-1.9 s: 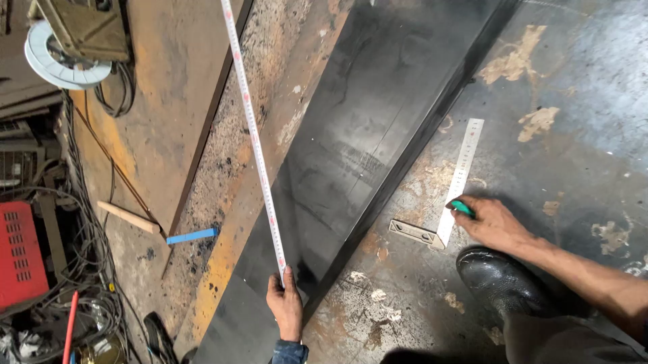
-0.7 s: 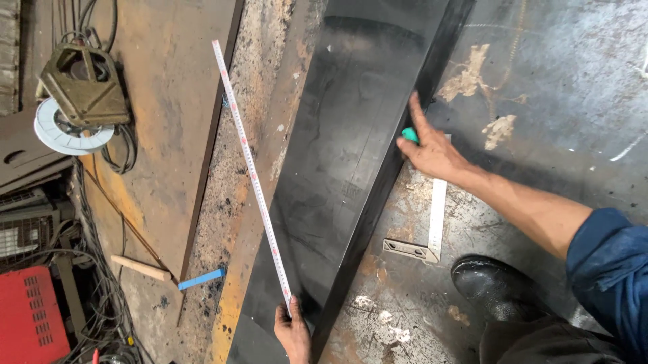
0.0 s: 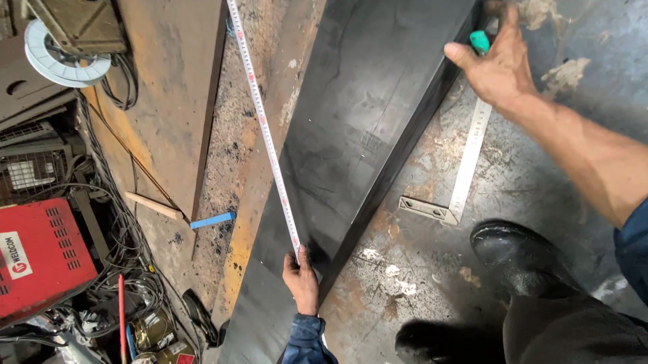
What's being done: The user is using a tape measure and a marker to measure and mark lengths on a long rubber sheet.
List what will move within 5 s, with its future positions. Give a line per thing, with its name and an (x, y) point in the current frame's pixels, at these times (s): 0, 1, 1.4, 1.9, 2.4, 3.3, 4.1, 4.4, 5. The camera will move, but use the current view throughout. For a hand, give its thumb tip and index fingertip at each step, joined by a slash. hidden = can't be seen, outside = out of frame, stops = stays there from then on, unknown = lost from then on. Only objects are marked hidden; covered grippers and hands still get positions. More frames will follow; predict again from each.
white measuring tape strip: (265, 129) (269, 125) (273, 122) (277, 131) (272, 133) (273, 146) (272, 178) (274, 183) (257, 182)
green marker pen: (480, 41) (471, 35) (493, 51) (446, 146) (453, 137) (456, 112) (458, 158) (451, 184) (403, 202)
left hand: (302, 248)/(305, 253) (306, 231)/(309, 238) (305, 229)/(309, 236) (305, 231)/(308, 236) (301, 232)/(304, 238) (299, 228)/(303, 237) (283, 232)/(280, 238) (285, 230)/(280, 233) (276, 252)/(268, 253)
right hand: (452, 52)/(494, 8) (449, 43)/(454, 46) (461, 56)/(469, 58) (425, 154)/(430, 123) (429, 149)/(450, 89) (438, 126)/(454, 61) (448, 163)/(436, 114) (442, 188)/(426, 144) (407, 204)/(371, 175)

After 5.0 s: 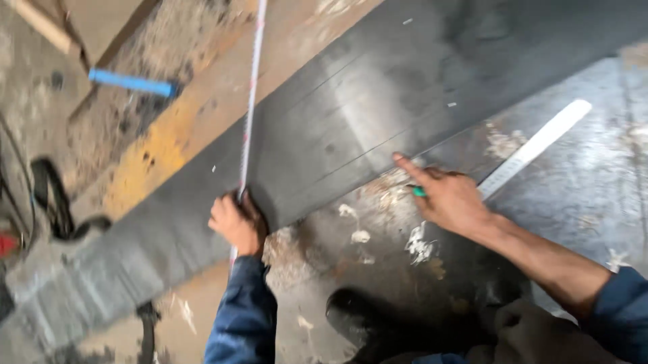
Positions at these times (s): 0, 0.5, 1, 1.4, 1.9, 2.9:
white measuring tape strip: (251, 106) (306, 57) (325, 72) (302, 79) (294, 89) (315, 72)
green marker pen: (418, 192) (413, 191) (418, 188) (422, 185) (428, 184) (446, 186)
left hand: (247, 194)/(238, 193) (254, 194)/(246, 198) (274, 195)/(268, 198) (275, 193)/(268, 193) (272, 190)/(267, 190) (286, 192)/(278, 191)
right hand: (417, 195)/(400, 153) (426, 197)/(397, 159) (436, 191)/(400, 155) (433, 190)/(402, 150) (443, 186)/(406, 150) (426, 191)/(447, 143)

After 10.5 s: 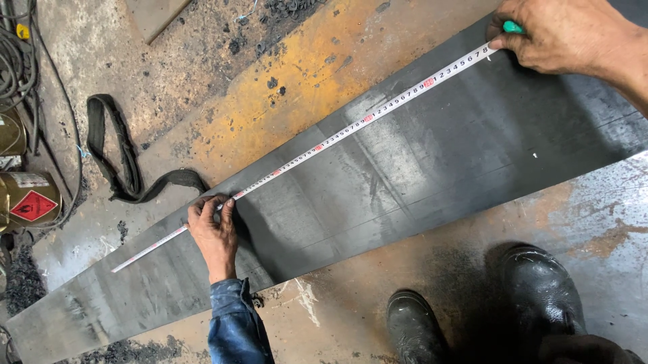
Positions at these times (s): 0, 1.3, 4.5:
white measuring tape strip: (318, 149) (330, 144) (343, 140)
green marker pen: (512, 27) (504, 38) outside
left hand: (232, 202)/(225, 199) (233, 206)/(224, 203) (246, 181)/(236, 174)
right hand: (497, 48)/(501, 37) (516, 46)/(499, 23) (620, 32)/(639, 27)

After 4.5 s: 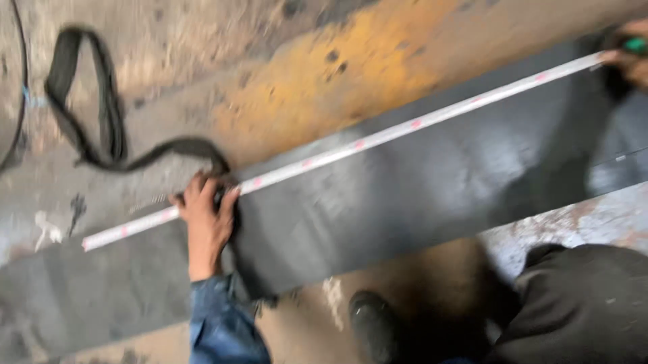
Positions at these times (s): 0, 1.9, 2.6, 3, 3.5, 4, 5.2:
white measuring tape strip: (344, 151) (290, 174) (285, 184) stops
green marker pen: (634, 44) (413, 117) (371, 168) stops
left hand: (238, 192)/(226, 184) (273, 179)/(265, 174) (274, 187)/(266, 178) stops
right hand: (596, 65)/(611, 62) (381, 132)/(396, 129) (357, 170)/(368, 165) (356, 171)/(366, 166) (357, 170)/(367, 170) stops

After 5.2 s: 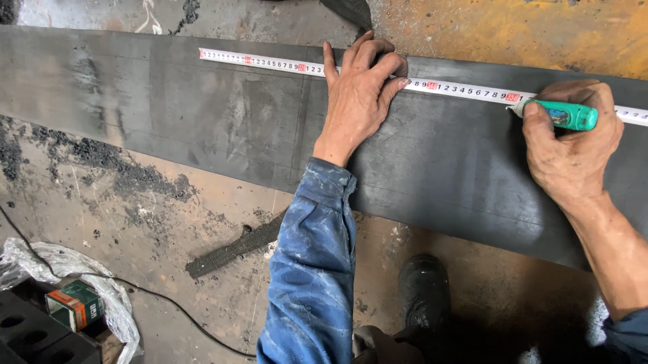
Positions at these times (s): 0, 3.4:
green marker pen: (557, 114) (509, 83)
right hand: (536, 109)/(553, 115) (494, 102)/(507, 97)

